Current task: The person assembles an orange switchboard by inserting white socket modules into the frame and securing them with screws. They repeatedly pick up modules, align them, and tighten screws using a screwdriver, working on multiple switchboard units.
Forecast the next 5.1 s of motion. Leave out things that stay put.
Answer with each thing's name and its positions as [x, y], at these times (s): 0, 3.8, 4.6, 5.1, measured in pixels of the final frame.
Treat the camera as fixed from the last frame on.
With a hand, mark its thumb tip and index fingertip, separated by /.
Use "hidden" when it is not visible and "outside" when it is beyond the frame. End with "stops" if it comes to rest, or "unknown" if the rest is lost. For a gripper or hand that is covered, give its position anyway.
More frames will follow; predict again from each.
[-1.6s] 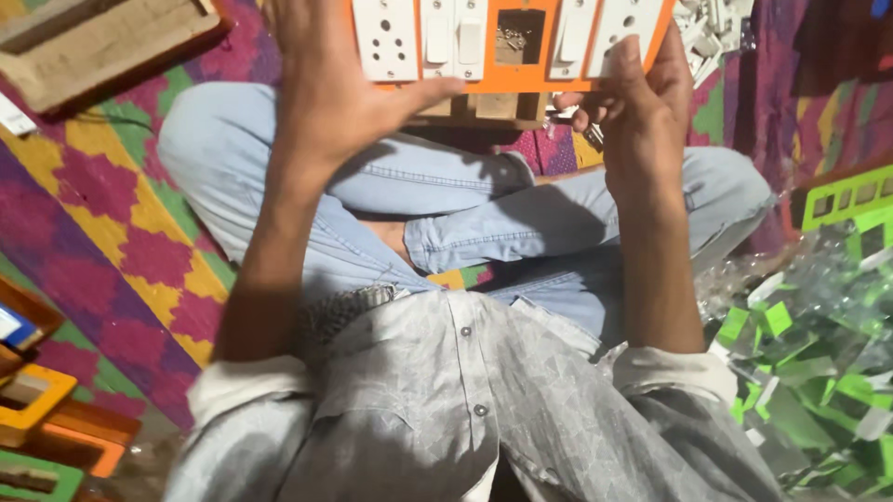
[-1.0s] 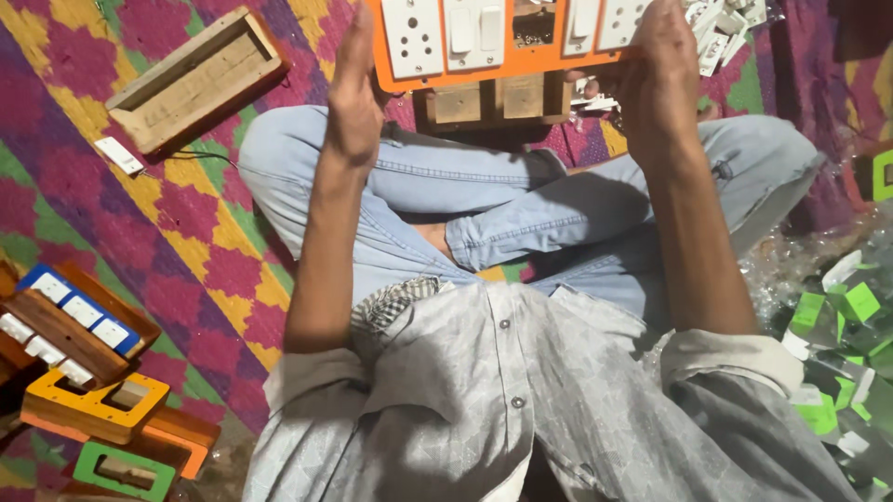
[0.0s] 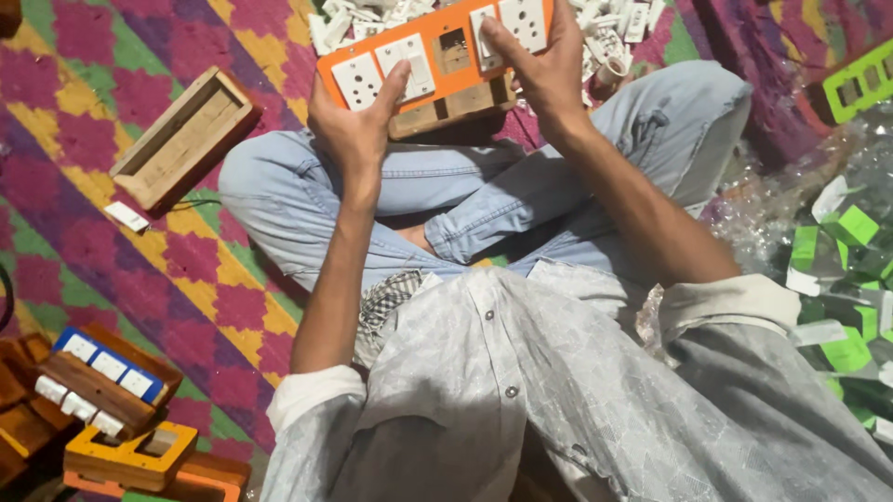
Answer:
orange switchboard: [437, 56] outside outside outside
left hand: [405, 60]/[354, 46] outside outside outside

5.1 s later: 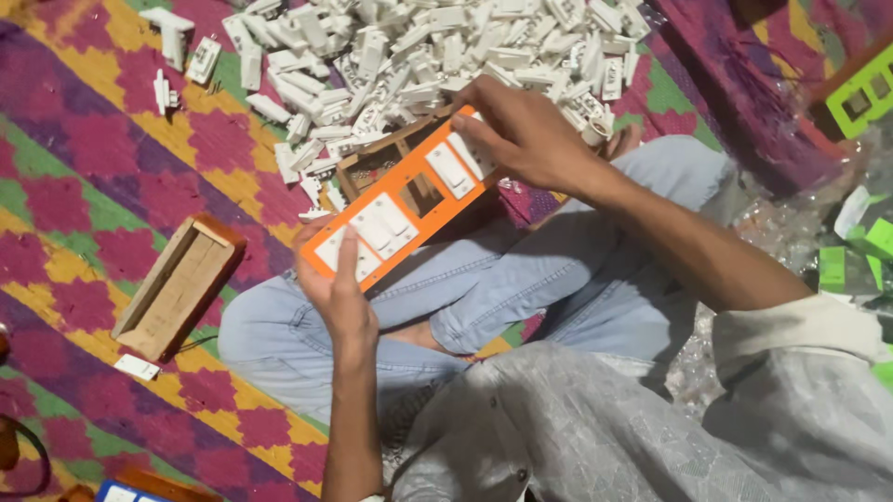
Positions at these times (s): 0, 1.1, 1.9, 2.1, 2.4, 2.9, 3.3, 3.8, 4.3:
orange switchboard: [405, 202] [403, 260] [402, 253] [403, 246] [397, 241] [395, 255] [375, 271] stops
left hand: [349, 235]/[329, 224] [442, 285]/[395, 227] [431, 279]/[394, 222] [431, 274]/[386, 219] [423, 265]/[377, 216] [425, 282]/[370, 232] [412, 297]/[357, 242] [406, 297]/[349, 241] [415, 297]/[367, 239]
right hand: [458, 120]/[463, 107] [440, 215]/[461, 205] [437, 206]/[447, 184] [447, 193]/[447, 174] [445, 186]/[435, 163] [446, 194]/[445, 167] [435, 206]/[432, 175] [417, 212]/[419, 181] [426, 221]/[433, 194]

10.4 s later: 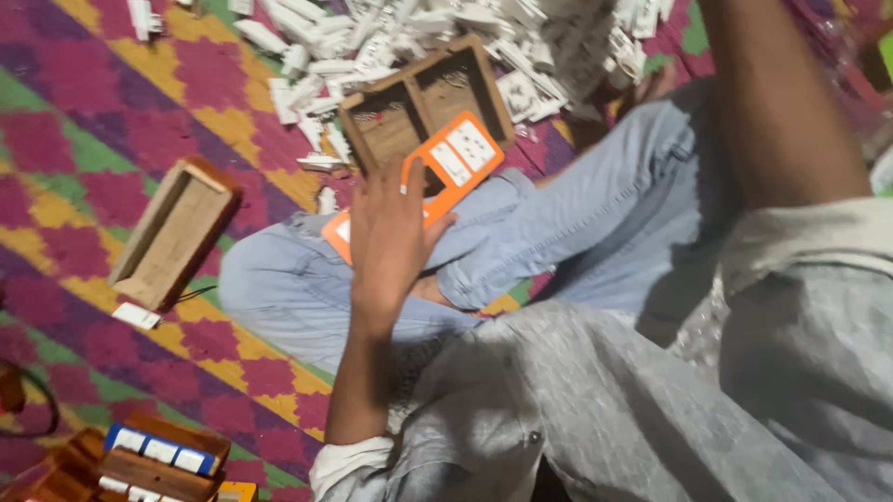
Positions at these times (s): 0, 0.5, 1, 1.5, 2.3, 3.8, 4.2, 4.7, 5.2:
orange switchboard: [414, 188] [415, 191] [414, 190] [403, 187] [399, 189] [387, 184] [390, 197] [402, 197] [402, 197]
left hand: [454, 218]/[415, 158] [454, 221]/[418, 162] [452, 220]/[413, 160] [442, 220]/[403, 161] [438, 221]/[399, 161] [438, 207]/[406, 175] [434, 209]/[391, 164] [422, 225]/[376, 169] [420, 219]/[377, 163]

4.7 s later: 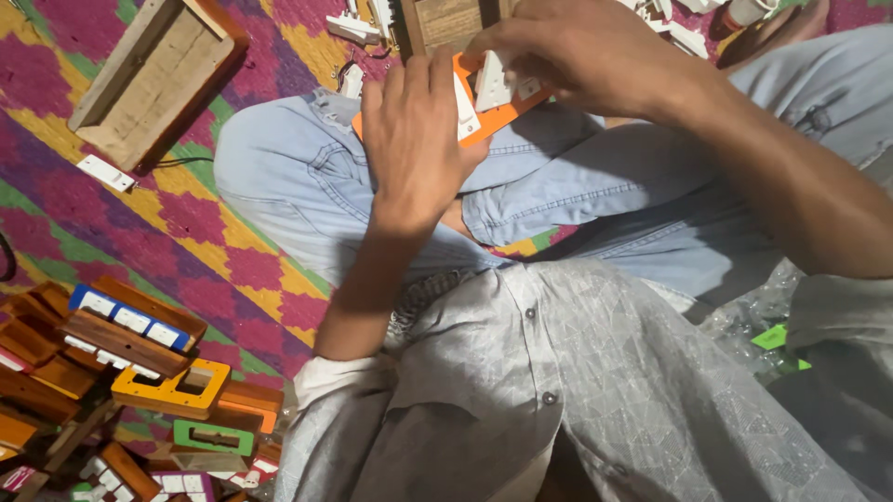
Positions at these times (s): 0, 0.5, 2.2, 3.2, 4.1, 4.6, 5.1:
orange switchboard: [467, 95] [473, 94] [506, 131] [499, 140] [523, 132] [521, 142] [512, 151]
white socket module: [495, 81] [506, 78] [525, 134] [510, 141] [534, 141] [532, 152] [521, 161]
left hand: [481, 137]/[446, 48] [484, 128]/[458, 38] [487, 164]/[500, 83] [491, 183]/[495, 91] [519, 178]/[514, 106] [519, 185]/[515, 113] [506, 193]/[500, 128]
right hand: [538, 95]/[479, 57] [522, 88]/[483, 36] outside outside [591, 69]/[582, 55] [581, 113]/[572, 107] [569, 121]/[561, 115]

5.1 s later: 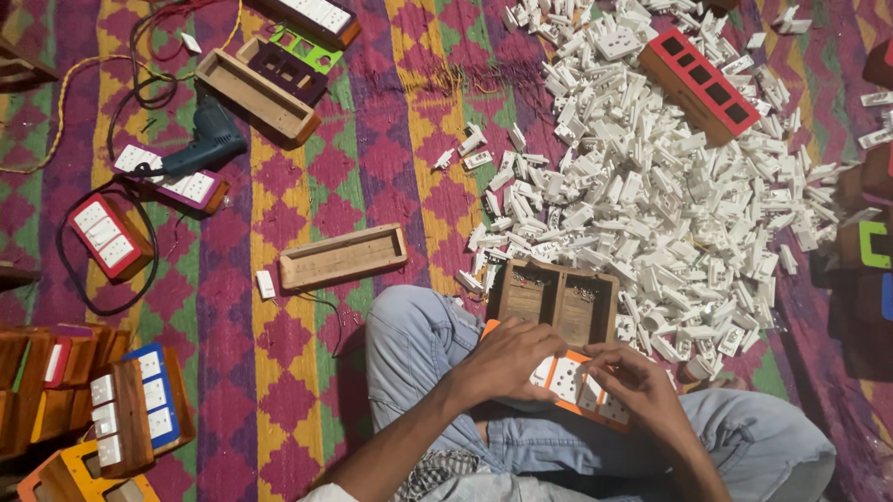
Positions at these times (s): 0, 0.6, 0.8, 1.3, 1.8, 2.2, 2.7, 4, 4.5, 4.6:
orange switchboard: [558, 376] [559, 371] [558, 367] [539, 350] [542, 336] [546, 350] stops
white socket module: [567, 379] [569, 375] [567, 369] [556, 354] [558, 339] [561, 356] [561, 352] [563, 352] [565, 358] [566, 360]
small metal screw: hidden hidden hidden [577, 347] [566, 334] [565, 345] [581, 340] [569, 343] [593, 328] [594, 329]
left hand: [550, 400]/[559, 353] [552, 396]/[562, 349] [553, 391]/[562, 342] [545, 378]/[554, 330] [546, 364]/[555, 312] [549, 377]/[558, 330] [546, 376]/[557, 329] [550, 376]/[561, 326] [537, 389]/[570, 336] [537, 386]/[569, 340]
right hand: [598, 376]/[593, 371] [598, 369]/[590, 365] [592, 364]/[585, 358] [586, 352]/[586, 344] [579, 340]/[574, 332] [575, 350]/[572, 341] [587, 343]/[586, 339] [577, 347]/[576, 340] [597, 329]/[603, 326] [602, 331]/[607, 326]

